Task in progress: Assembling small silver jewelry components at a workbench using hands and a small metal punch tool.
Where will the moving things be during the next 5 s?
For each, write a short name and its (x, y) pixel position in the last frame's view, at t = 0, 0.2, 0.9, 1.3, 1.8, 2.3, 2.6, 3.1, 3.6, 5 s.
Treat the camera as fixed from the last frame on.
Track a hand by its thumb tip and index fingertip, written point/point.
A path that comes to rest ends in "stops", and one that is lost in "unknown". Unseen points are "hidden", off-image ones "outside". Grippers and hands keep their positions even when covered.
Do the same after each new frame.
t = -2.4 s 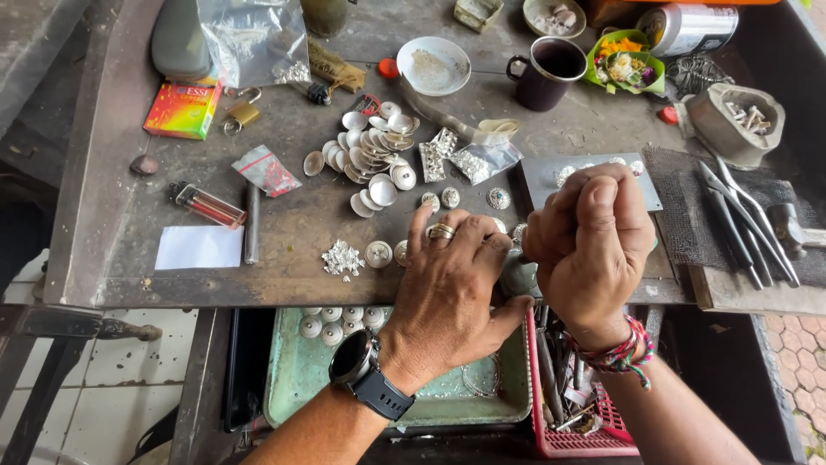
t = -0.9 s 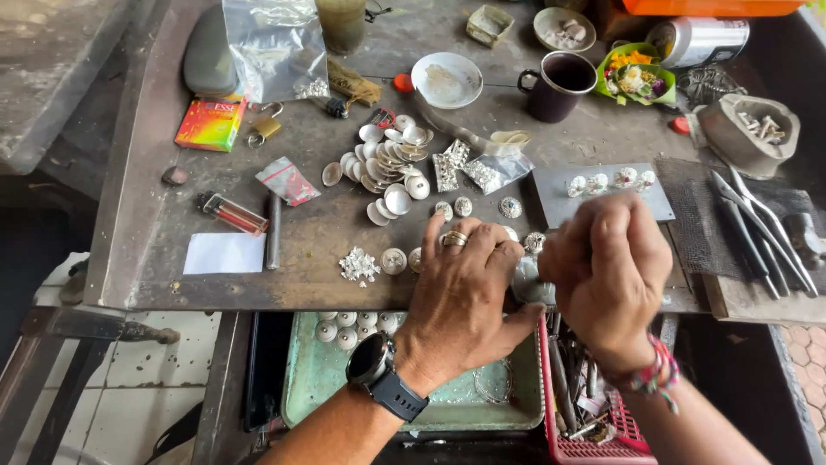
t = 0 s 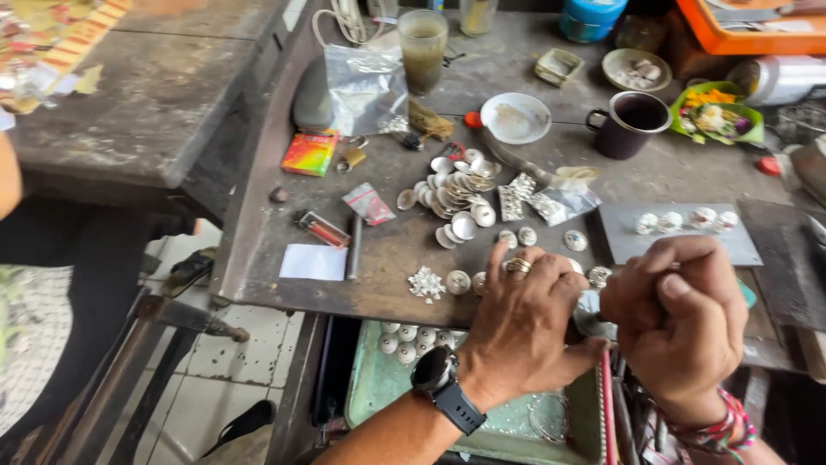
right hand: (667, 291)/(653, 273) (660, 273)/(655, 261) (666, 279)/(656, 273) (660, 249)/(658, 249) (664, 282)/(656, 281) (644, 259)/(649, 271) (644, 257)/(654, 274) (657, 257)/(663, 267) (654, 289)/(644, 289) (663, 285)/(654, 281)

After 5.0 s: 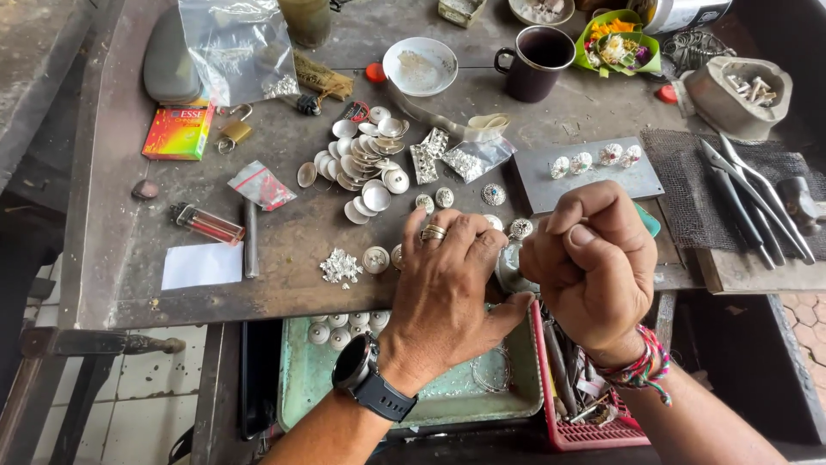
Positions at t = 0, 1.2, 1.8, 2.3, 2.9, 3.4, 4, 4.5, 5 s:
dark metal punch rod: hidden hidden (527, 252) hidden hidden (514, 267) (520, 271) (515, 273) (518, 254)
right hand: (573, 234)/(564, 230) (569, 212)/(570, 228) (590, 198)/(580, 197) (558, 188)/(556, 192) (560, 184)/(552, 189) (577, 207)/(568, 225) (584, 221)/(593, 249) (579, 218)/(579, 232) (582, 200)/(592, 230)

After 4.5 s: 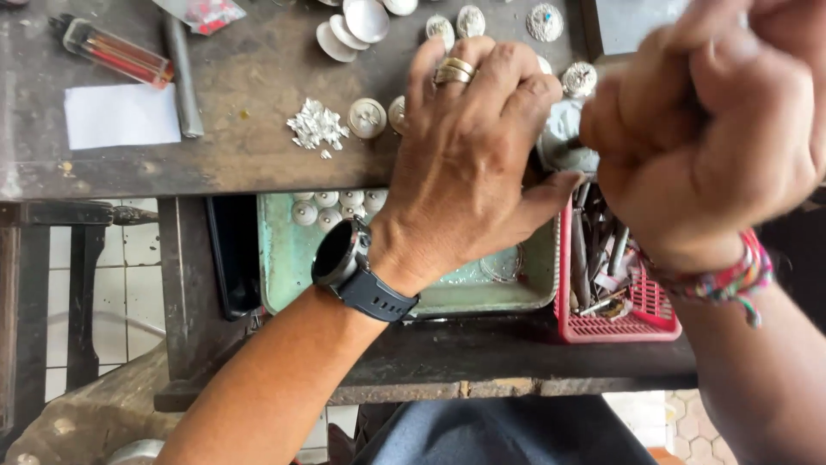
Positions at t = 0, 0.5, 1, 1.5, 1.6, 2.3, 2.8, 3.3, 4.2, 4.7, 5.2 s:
dark metal punch rod: (577, 142) (578, 115) (585, 125) (568, 145) (589, 119) (564, 118) (580, 125) (568, 150) (567, 143) (571, 121) (586, 116)
right hand: (727, 41)/(706, 72) (730, 9)/(713, 76) (738, 37)/(712, 87) (713, 40)/(675, 55) (739, 14)/(710, 88) (707, 10)/(702, 81) (731, 15)/(697, 72) (700, 59)/(685, 68) (703, 70)/(672, 63) outside/(712, 48) outside/(717, 8)

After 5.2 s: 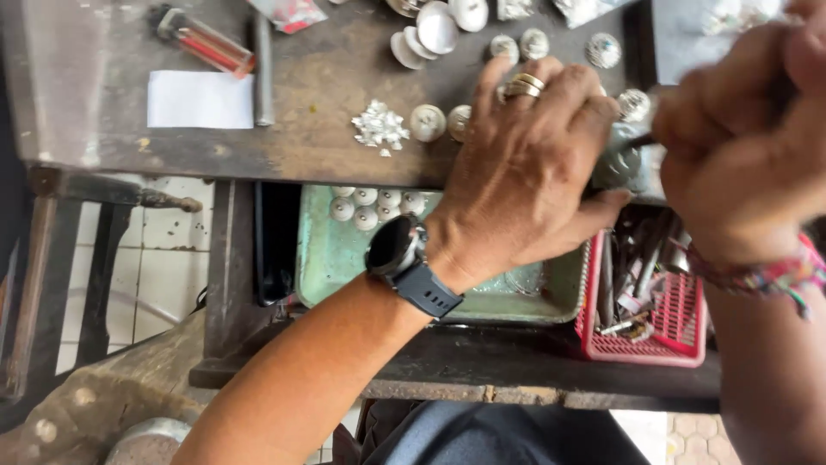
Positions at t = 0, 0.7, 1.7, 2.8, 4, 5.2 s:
dark metal punch rod: (643, 139) hidden (634, 161) hidden (640, 139) (644, 159)
left hand: (627, 198)/(602, 120) (634, 199)/(611, 112) (647, 188)/(600, 106) (624, 180)/(607, 105) (627, 195)/(599, 124) (630, 194)/(603, 112)
right hand: (801, 38)/(782, 51) (786, 47)/(784, 70) (780, 86)/(780, 69) (766, 16)/(775, 46) (790, 2)/(789, 12) (806, 44)/(785, 51)

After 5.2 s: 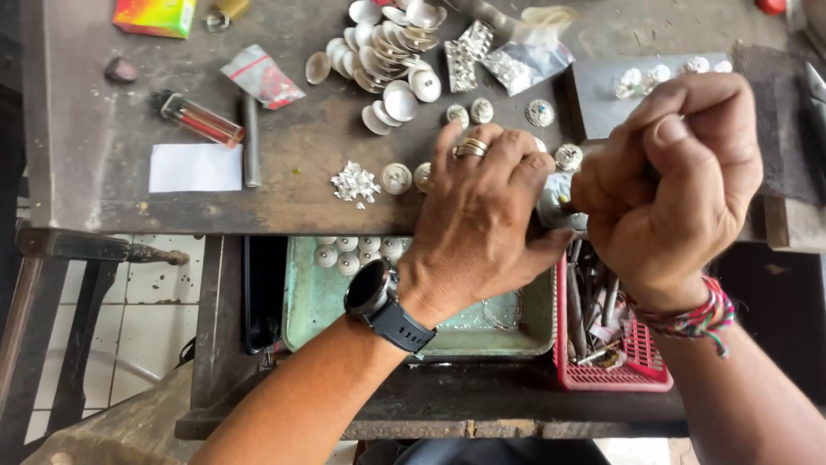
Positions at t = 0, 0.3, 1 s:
dark metal punch rod: (569, 207) (588, 175) (570, 203)
right hand: (666, 122)/(654, 126) (722, 75)/(701, 81) (656, 99)/(649, 104)

